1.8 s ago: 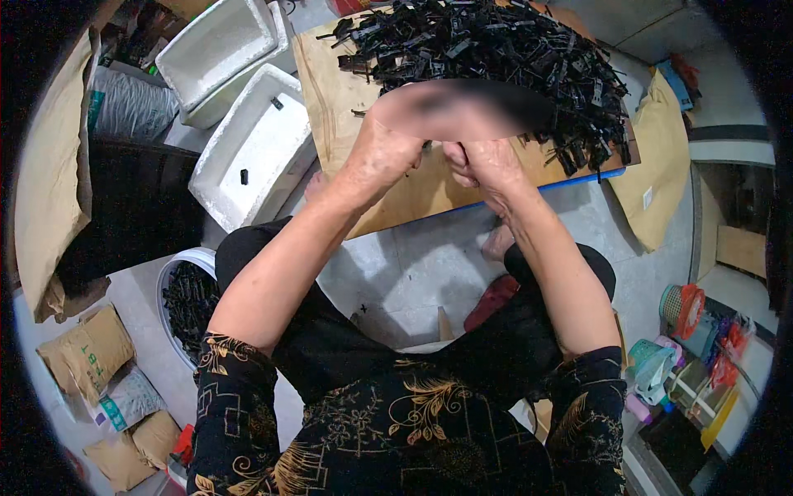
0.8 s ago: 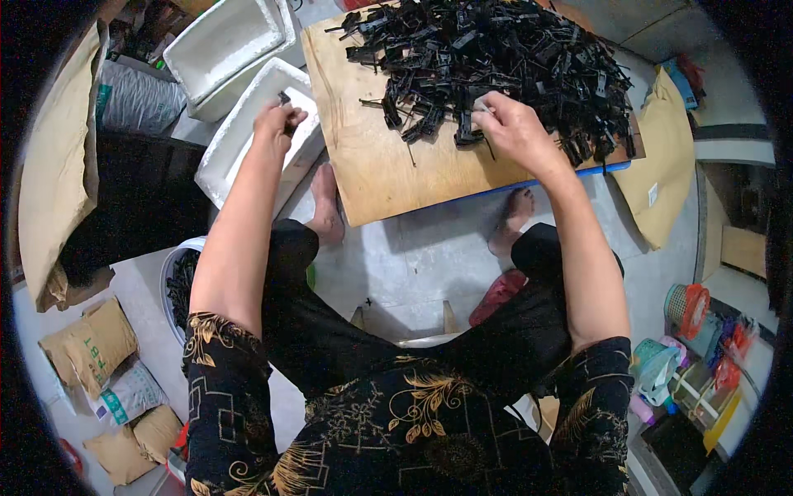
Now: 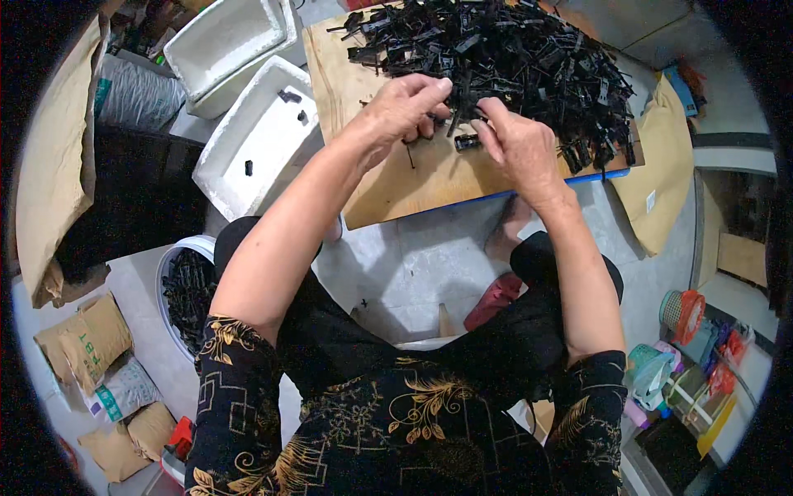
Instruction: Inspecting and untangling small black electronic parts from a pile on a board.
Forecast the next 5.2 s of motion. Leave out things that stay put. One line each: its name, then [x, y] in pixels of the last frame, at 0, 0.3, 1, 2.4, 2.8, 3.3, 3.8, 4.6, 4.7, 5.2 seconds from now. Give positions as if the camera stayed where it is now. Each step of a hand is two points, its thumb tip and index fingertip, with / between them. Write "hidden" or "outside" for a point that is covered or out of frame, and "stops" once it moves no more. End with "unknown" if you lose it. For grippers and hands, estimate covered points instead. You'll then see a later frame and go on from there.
small metal blade: hidden hidden [461, 112] [488, 93] [483, 87] [455, 100] [446, 103] [477, 120] [477, 118] [477, 108]
small black plastic part: [468, 114] [463, 124] [451, 103] [435, 79] [460, 106] [440, 98] [434, 99] [407, 122] [414, 137] hidden
small black plastic part: [466, 143] [466, 143] [466, 143] [466, 143] [466, 143] hidden hidden [463, 145] [464, 142] [457, 112]
left hand: [444, 83]/[442, 91] [452, 90]/[471, 111] [452, 118]/[460, 92] [434, 85]/[436, 65] [456, 108]/[468, 86] [452, 118]/[452, 88] [450, 116]/[448, 95] [417, 79]/[419, 102] [435, 87]/[433, 112] [452, 159]/[453, 96]
right hand: [483, 124]/[488, 112] [492, 133]/[480, 107] [471, 108]/[455, 99] [473, 97]/[466, 88] [472, 98]/[467, 101] [462, 93]/[456, 113] [447, 104]/[442, 117] [468, 151]/[478, 138] [469, 148]/[479, 137] [458, 125]/[463, 124]

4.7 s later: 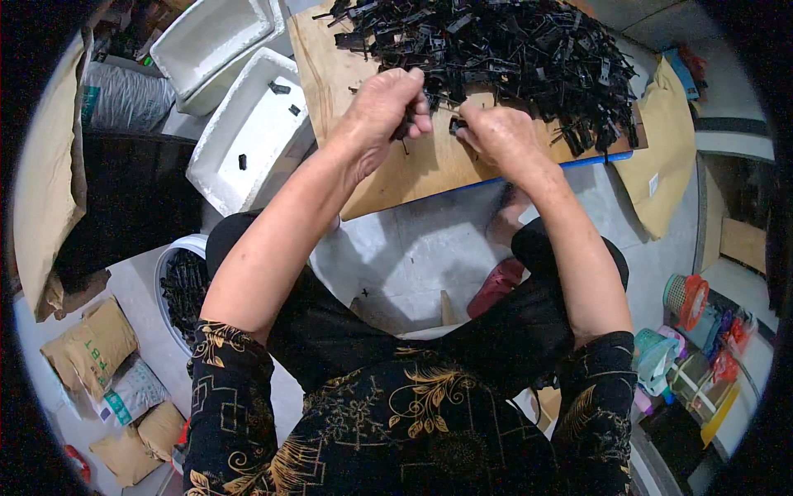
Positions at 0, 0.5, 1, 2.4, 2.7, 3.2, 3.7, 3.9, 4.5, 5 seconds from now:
small metal blade: [470, 101] [469, 90] [461, 82] hidden [479, 70] [471, 72] [443, 71] [432, 70] [405, 70] [464, 82]
small black plastic part: [404, 123] hidden hidden [392, 118] [396, 130] [400, 147] hidden hidden hidden hidden
small black plastic part: [457, 125] [448, 95] [440, 92] [404, 52] [434, 81] [449, 79] [432, 71] [427, 66] [403, 67] hidden
left hand: [424, 69]/[422, 95] [445, 143]/[444, 79] [467, 114]/[458, 77] [423, 69]/[422, 41] [427, 77]/[442, 54] [453, 93]/[464, 65] [430, 89]/[434, 61] [424, 84]/[431, 58] [402, 83]/[409, 62] [274, 71]/[267, 60]
right hand: [463, 131]/[473, 120] [450, 109]/[455, 107] [468, 85]/[453, 95] [458, 81]/[446, 83] [459, 79]/[453, 76] [461, 83]/[452, 94] [448, 73]/[429, 74] [438, 73]/[423, 75] [403, 73]/[396, 75] [456, 82]/[460, 81]

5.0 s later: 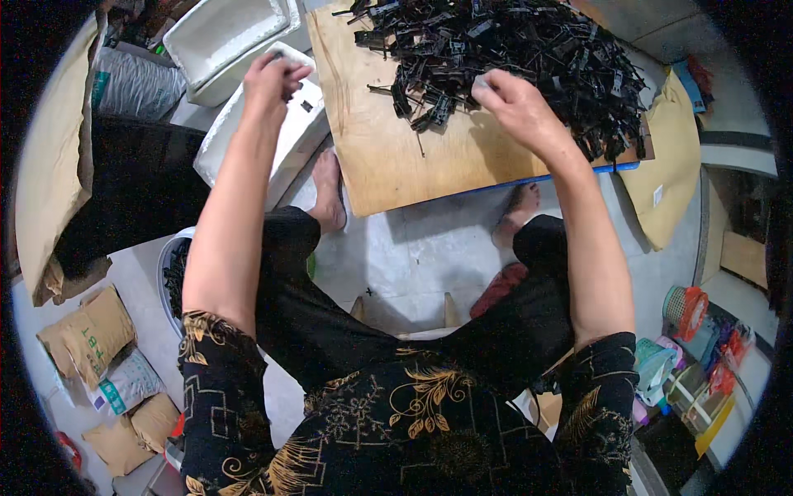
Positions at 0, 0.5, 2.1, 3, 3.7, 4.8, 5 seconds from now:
small metal blade: [480, 86] hidden [475, 91] [459, 81] hidden hidden hidden
small black plastic part: [439, 112] [440, 105] [457, 81] [445, 77] [469, 96] [457, 70] [441, 72]
left hand: [287, 65]/[280, 54] [334, 47]/[324, 42] [471, 96]/[467, 74] [456, 92]/[453, 64] [464, 91]/[488, 74] [458, 87]/[466, 61] [439, 84]/[450, 57]
right hand: [472, 84]/[475, 84] [428, 112]/[458, 111] [486, 90]/[468, 99] [467, 82]/[454, 88] [483, 80]/[468, 80] [466, 72]/[456, 78] [446, 74]/[436, 73]

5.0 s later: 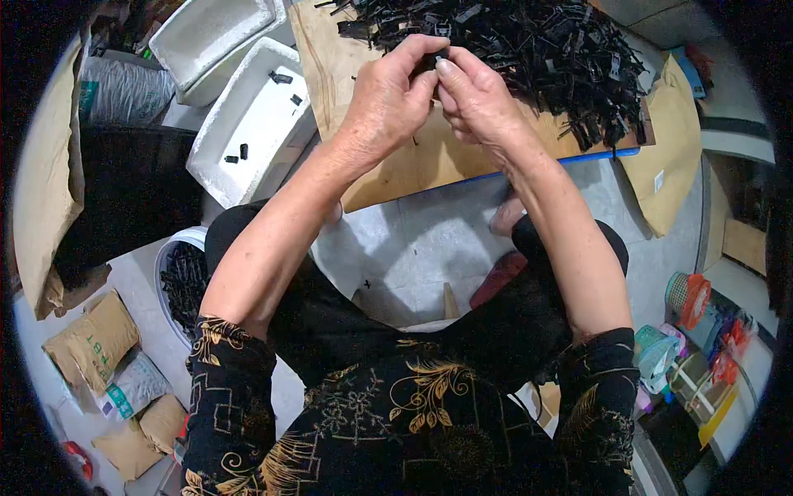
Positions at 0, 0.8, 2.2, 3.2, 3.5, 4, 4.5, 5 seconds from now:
small metal blade: hidden hidden [468, 83] [483, 61] [489, 54] [493, 58] [461, 61] [449, 67]
small black plastic part: [430, 61] [362, 104] hidden [409, 88] [407, 94] hidden hidden hidden
small black plastic part: hidden [419, 121] [452, 64] [423, 28] [439, 52] [462, 63] [452, 50] [438, 52]
left hand: [430, 73]/[440, 45] [379, 55]/[384, 66] [466, 90]/[462, 62] [439, 50]/[441, 28] [438, 59]/[452, 37] [469, 85]/[479, 60] [452, 70]/[454, 46] [438, 70]/[445, 39]
right hand: [436, 63]/[426, 61] [443, 119]/[439, 105] [471, 83]/[462, 88] [469, 71]/[453, 76] [479, 61]/[469, 63] [474, 63]/[466, 64] [467, 62]/[447, 60] [446, 62]/[433, 60]

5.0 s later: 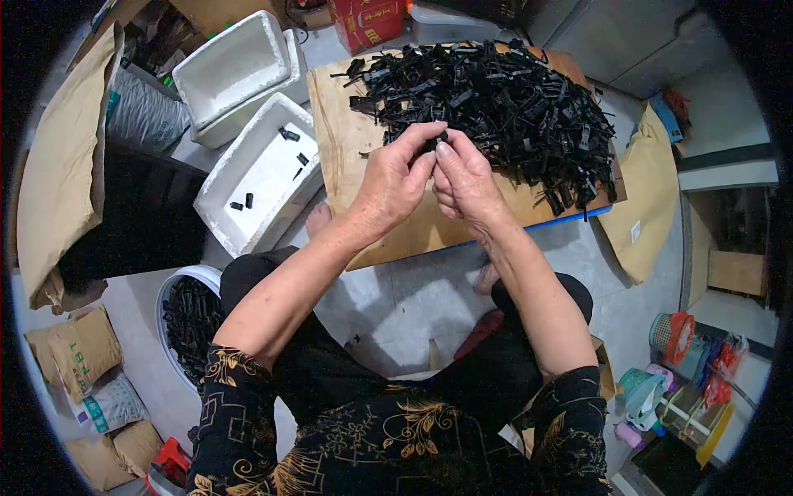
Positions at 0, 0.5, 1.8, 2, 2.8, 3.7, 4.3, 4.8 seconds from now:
small metal blade: [443, 146] [434, 148] hidden hidden hidden [478, 133] [472, 137] [447, 136]
small black plastic part: [435, 141] [285, 143] [256, 229] stops
small black plastic part: hidden [420, 163] [458, 161] [453, 145] [438, 150] [449, 152] [449, 153] [442, 133]
left hand: [434, 151]/[441, 123] [281, 118]/[268, 112] [456, 157]/[467, 144] [462, 162]/[460, 137] [445, 161]/[444, 137] [447, 147]/[462, 129] [454, 166]/[462, 140] [438, 148]/[445, 123]
right hand: [441, 145]/[430, 141] [431, 161]/[439, 154] [479, 170]/[475, 155] [489, 157]/[479, 154] [451, 156]/[445, 163] [468, 138]/[462, 138] [459, 141]/[451, 142] [449, 141]/[438, 146]

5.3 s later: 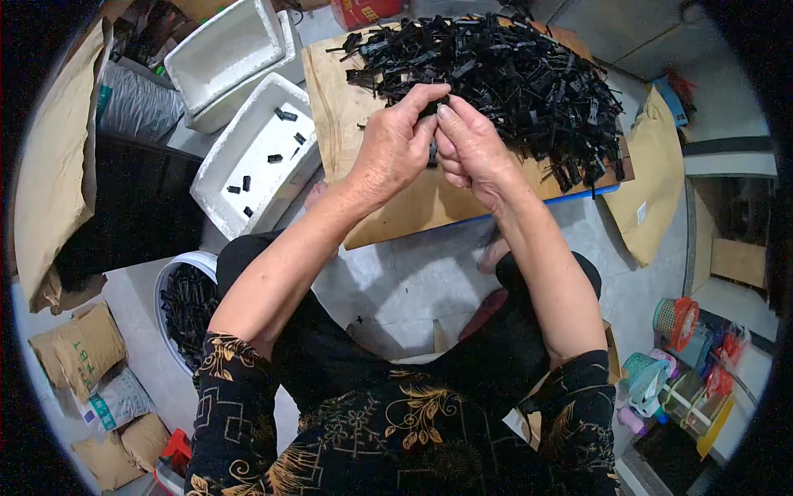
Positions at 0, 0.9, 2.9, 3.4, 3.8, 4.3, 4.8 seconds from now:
small metal blade: [449, 122] [450, 141] [448, 111] [471, 109] [490, 108] [480, 114] [449, 123]
small black plastic part: [435, 105] [394, 140] hidden hidden [406, 157] hidden hidden
small black plastic part: hidden [437, 139] [445, 109] [436, 96] [450, 113] [452, 127] [436, 118]
left hand: [434, 120]/[441, 95] [403, 102]/[403, 105] [443, 124]/[448, 96] [434, 109]/[435, 80] [442, 113]/[449, 92] [461, 145]/[466, 116] [451, 135]/[452, 110]
right hand: [442, 107]/[435, 113] [450, 146]/[464, 147] [450, 111]/[438, 105] [457, 122]/[446, 117] [474, 112]/[466, 111] [462, 122]/[466, 134] [457, 119]/[451, 141]

